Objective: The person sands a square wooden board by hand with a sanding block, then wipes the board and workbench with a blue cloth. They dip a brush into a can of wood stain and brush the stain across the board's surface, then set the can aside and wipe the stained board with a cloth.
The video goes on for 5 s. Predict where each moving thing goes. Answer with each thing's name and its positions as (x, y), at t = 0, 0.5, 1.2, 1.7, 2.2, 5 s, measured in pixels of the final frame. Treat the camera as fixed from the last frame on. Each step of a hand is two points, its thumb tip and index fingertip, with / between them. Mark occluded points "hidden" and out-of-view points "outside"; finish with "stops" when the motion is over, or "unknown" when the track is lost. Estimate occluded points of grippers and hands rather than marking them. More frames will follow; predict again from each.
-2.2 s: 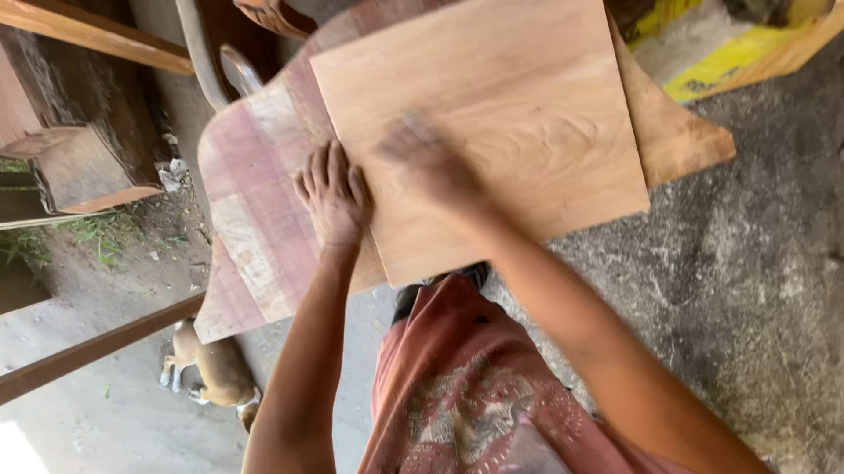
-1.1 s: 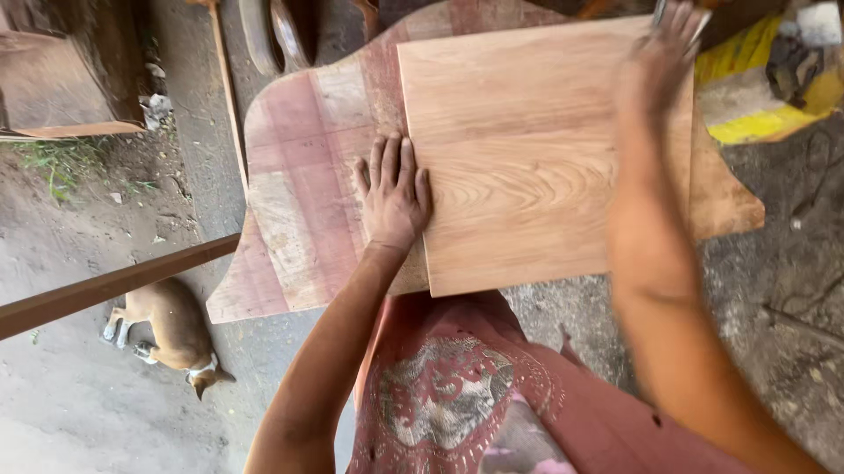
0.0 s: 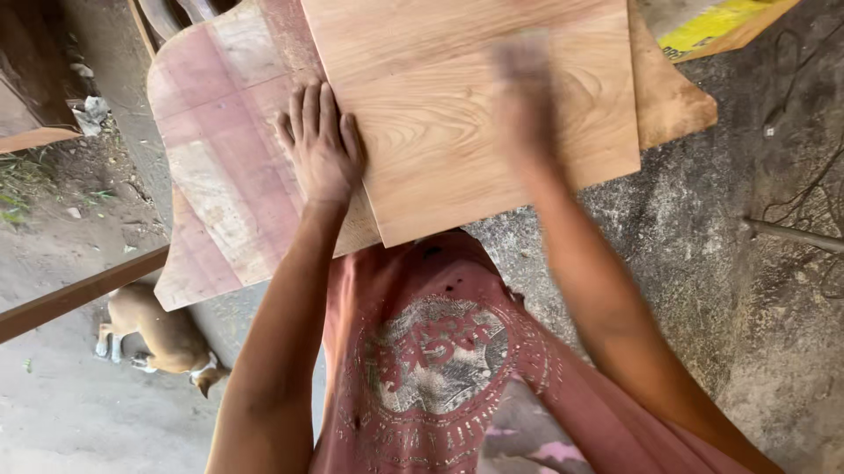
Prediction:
square wooden board: (481, 76) (481, 76) (481, 76) (481, 76) (481, 76) (572, 48)
folded sandpaper block: (520, 55) (670, 162) outside outside hidden hidden
left hand: (347, 113)/(324, 83) (360, 178)/(333, 146) (455, 244)/(419, 230) (446, 239)/(410, 226) (373, 266)/(342, 257) (491, 99)/(497, 109)
right hand: (545, 68)/(542, 25) (647, 172)/(657, 167) unknown

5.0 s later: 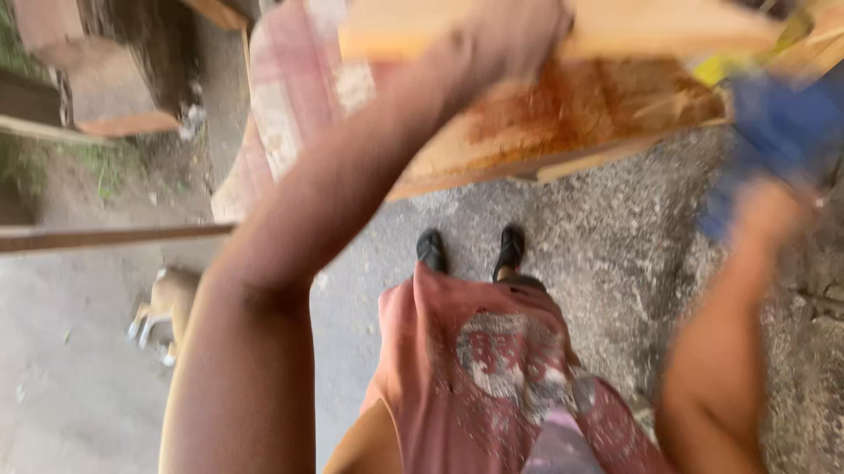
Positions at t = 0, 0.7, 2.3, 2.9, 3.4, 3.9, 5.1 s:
square wooden board: (580, 20) (503, 73) outside (528, 91) (523, 75) stops
blue cloth: (778, 138) (457, 135) (550, 90) outside outside outside (302, 146)
left hand: (515, 68)/(520, 79) (467, 255)/(483, 229) outside (437, 213)/(458, 168) (471, 211)/(445, 169) (556, 119)/(483, 74) unknown
right hand: (715, 184)/(726, 158) (502, 213)/(487, 197) (616, 149)/(617, 135) outside outside outside (570, 57)/(575, 14)

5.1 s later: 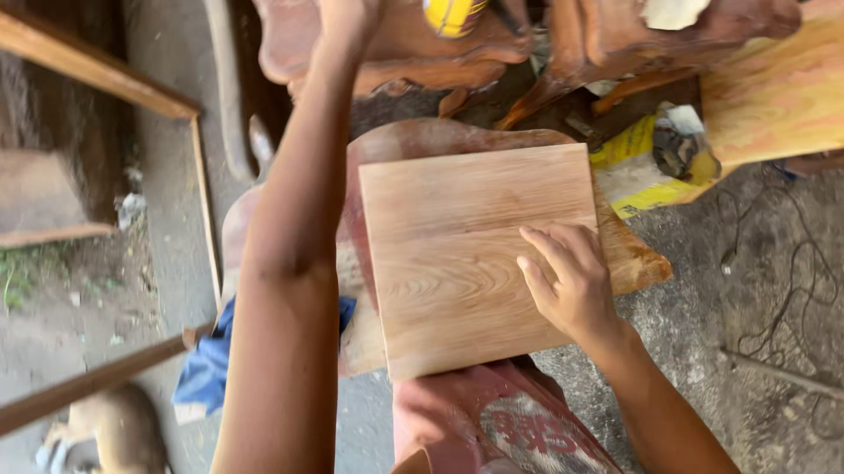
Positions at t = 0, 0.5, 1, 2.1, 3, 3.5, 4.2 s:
open can of wood stain: hidden outside hidden (449, 323) (451, 312) (360, 333) (347, 345)
paintbrush with yellow and black handle: hidden hidden hidden (583, 375) (595, 336) (498, 310) (568, 248)
right hand: (522, 262)/(525, 233) (569, 308)/(577, 283) (553, 269)/(560, 241) (553, 365)/(562, 354) (595, 332)/(601, 327) (500, 306)/(500, 302) (553, 230)/(540, 241)

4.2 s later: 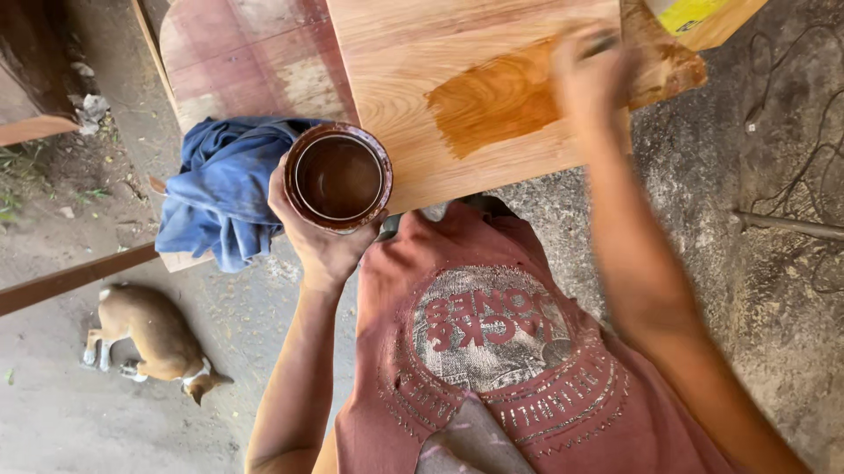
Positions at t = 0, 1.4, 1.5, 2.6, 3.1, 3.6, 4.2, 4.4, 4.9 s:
open can of wood stain: (338, 178) (338, 167) (335, 169) (333, 234) (384, 307) (356, 329) (337, 292) (325, 298) (309, 314)
paintbrush with yellow and black handle: (589, 47) (514, 193) (545, 185) (591, 183) (579, 172) (618, 171) (499, 141) (484, 157) (399, 228)
left hand: (384, 205)/(285, 160) (388, 210)/(296, 153) (386, 210)/(294, 155) (386, 258)/(293, 231) (436, 326)/(343, 310) (412, 350)/(319, 331) (391, 314)/(301, 291) (379, 312)/(285, 299) (359, 322)/(269, 317)
right hand: (571, 25)/(554, 45) (550, 175)/(551, 175) (564, 173)/(564, 177) (580, 212)/(583, 213) (571, 199)/(581, 199) (617, 174)/(619, 169) (502, 135)/(499, 137) (475, 155)/(479, 155) (419, 255)/(415, 249)

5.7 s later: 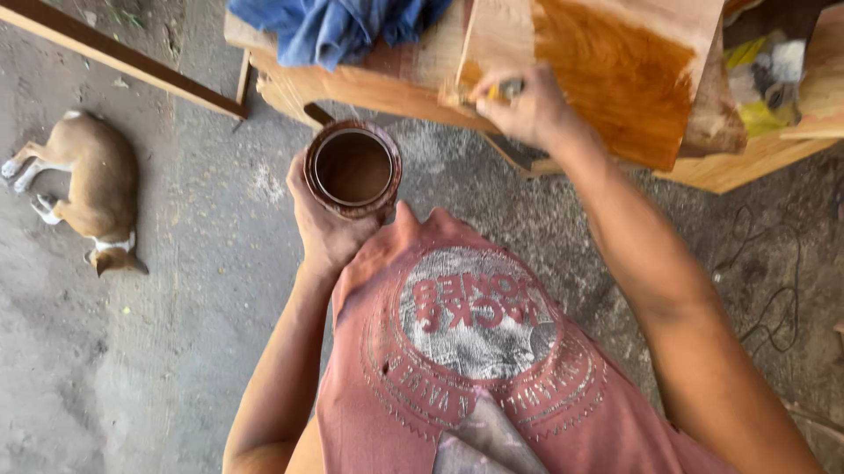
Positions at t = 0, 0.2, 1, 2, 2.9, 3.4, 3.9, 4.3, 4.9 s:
open can of wood stain: (353, 167) (346, 160) (347, 113) (347, 109) (348, 115) (362, 119) (388, 108) (402, 57) (401, 48)
paintbrush with yellow and black handle: (488, 92) (515, 36) (623, 147) (500, 139) (535, 78) outside (592, 47) (605, 87) (565, 51)
left hand: (388, 201)/(307, 149) (381, 196)/(301, 143) (375, 162)/(311, 85) (372, 157)/(316, 75) (379, 159)/(306, 90) (409, 150)/(318, 104) (436, 139)/(341, 91) (442, 107)/(361, 25) (435, 100)/(368, 15)
right hand: (489, 75)/(487, 69) (499, 63)/(496, 57) (597, 133)/(602, 135) (507, 140)/(513, 135) (534, 80)/(533, 72) outside (551, 34)/(558, 44) (572, 73)/(573, 77) (557, 41)/(548, 53)

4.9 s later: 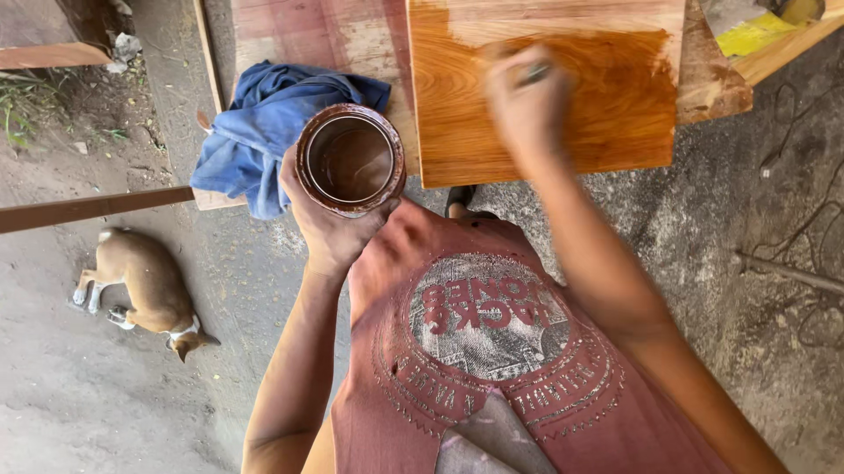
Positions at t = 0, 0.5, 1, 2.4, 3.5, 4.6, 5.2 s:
open can of wood stain: (350, 158) (374, 147) (402, 130) (420, 119) (474, 87) (363, 139) (368, 143)
paintbrush with yellow and black handle: (520, 71) (717, 75) (703, 36) (596, 90) (617, 91) (456, 45) outside
left hand: (399, 193)/(307, 140) (417, 191)/(331, 128) (444, 181)/(359, 104) (448, 168)/(378, 86) (473, 138)/(428, 50) (413, 174)/(307, 125) (415, 176)/(309, 133)
right hand: (507, 62)/(502, 78) (687, 73)/(685, 71) (673, 40)/(666, 37) (597, 82)/(602, 77) (632, 84)/(634, 74) (473, 31)/(471, 24) outside

